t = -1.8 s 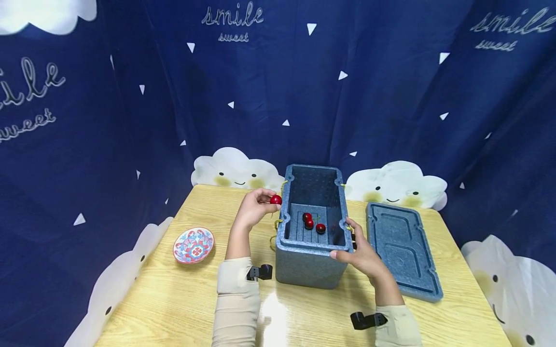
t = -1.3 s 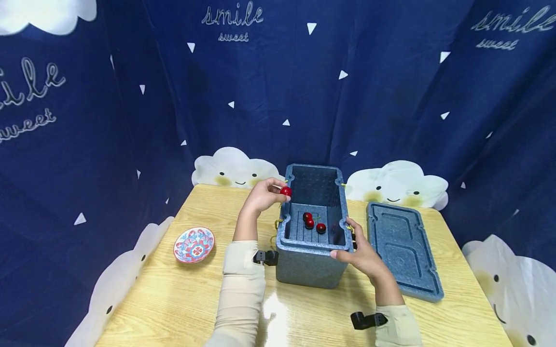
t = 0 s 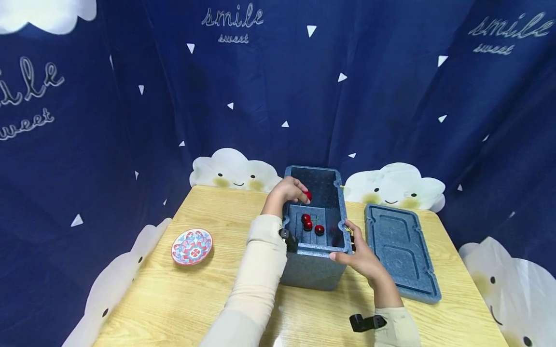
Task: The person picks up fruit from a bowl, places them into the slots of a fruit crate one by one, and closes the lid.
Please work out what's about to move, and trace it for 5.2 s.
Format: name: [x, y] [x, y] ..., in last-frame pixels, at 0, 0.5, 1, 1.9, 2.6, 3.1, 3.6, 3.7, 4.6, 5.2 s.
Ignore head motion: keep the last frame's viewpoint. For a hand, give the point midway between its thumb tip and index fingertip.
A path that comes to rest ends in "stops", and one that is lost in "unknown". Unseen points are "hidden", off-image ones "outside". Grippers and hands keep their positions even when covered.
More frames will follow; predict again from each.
red cherry: [308, 196] [308, 195] [306, 238] stops
left hand: [310, 198] [311, 197] [309, 195] [307, 216] [342, 233] [366, 243] [386, 256] [386, 257] [384, 265] [384, 276]
right hand: [340, 235] [340, 235] [342, 236] [393, 247] [425, 259] [440, 260] [449, 264] [448, 264] [442, 266] [436, 269]

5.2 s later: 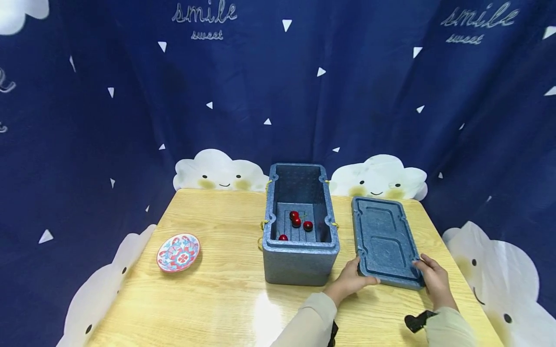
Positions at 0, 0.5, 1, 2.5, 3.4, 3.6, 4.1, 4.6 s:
blue foam crate lid: [386, 240] [387, 237] [394, 239] [389, 222] [344, 193] [333, 190] [321, 188] [311, 183]
left hand: [372, 267] [374, 270] [375, 271] [366, 258] [316, 220] [307, 216] [295, 212] [284, 207]
right hand: [421, 257] [427, 256] [433, 263] [437, 242] [383, 209] [371, 205] [356, 204] [347, 204]

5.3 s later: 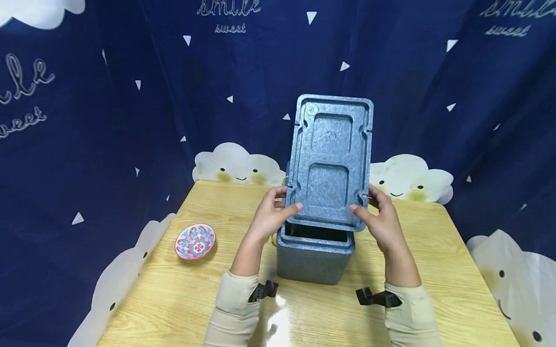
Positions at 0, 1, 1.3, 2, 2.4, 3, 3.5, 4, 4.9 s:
blue foam crate lid: [329, 161] [332, 148] [333, 147] [333, 155] [329, 165] [327, 185] [325, 188] [323, 191] [319, 196]
left hand: [296, 196] [284, 179] [281, 175] [278, 175] [278, 178] [278, 182] [281, 183] [286, 190] [289, 201]
right hand: [363, 195] [369, 181] [371, 180] [374, 180] [375, 184] [376, 190] [374, 187] [362, 196] [352, 206]

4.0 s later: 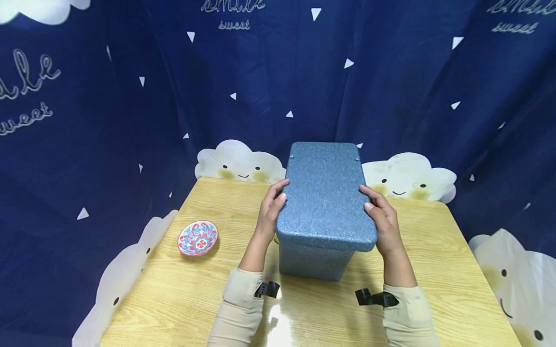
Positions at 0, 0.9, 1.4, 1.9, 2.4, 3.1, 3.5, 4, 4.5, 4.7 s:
left hand: [289, 188] [292, 198] [292, 194] [291, 194] [292, 197] [292, 198] [294, 181] [297, 168] stops
right hand: [366, 194] [355, 204] [352, 201] [351, 200] [351, 204] [351, 201] [346, 184] [346, 173] stops

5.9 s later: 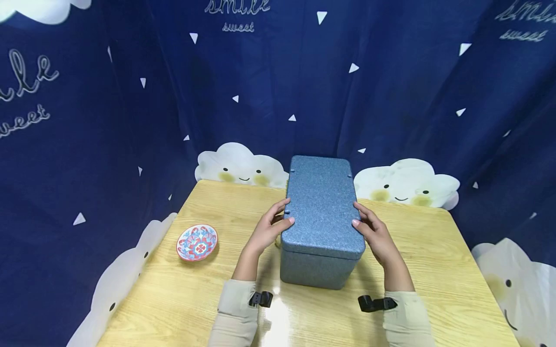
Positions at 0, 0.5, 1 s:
left hand: [293, 209] [291, 221] [290, 222]
right hand: [356, 212] [357, 224] [356, 226]

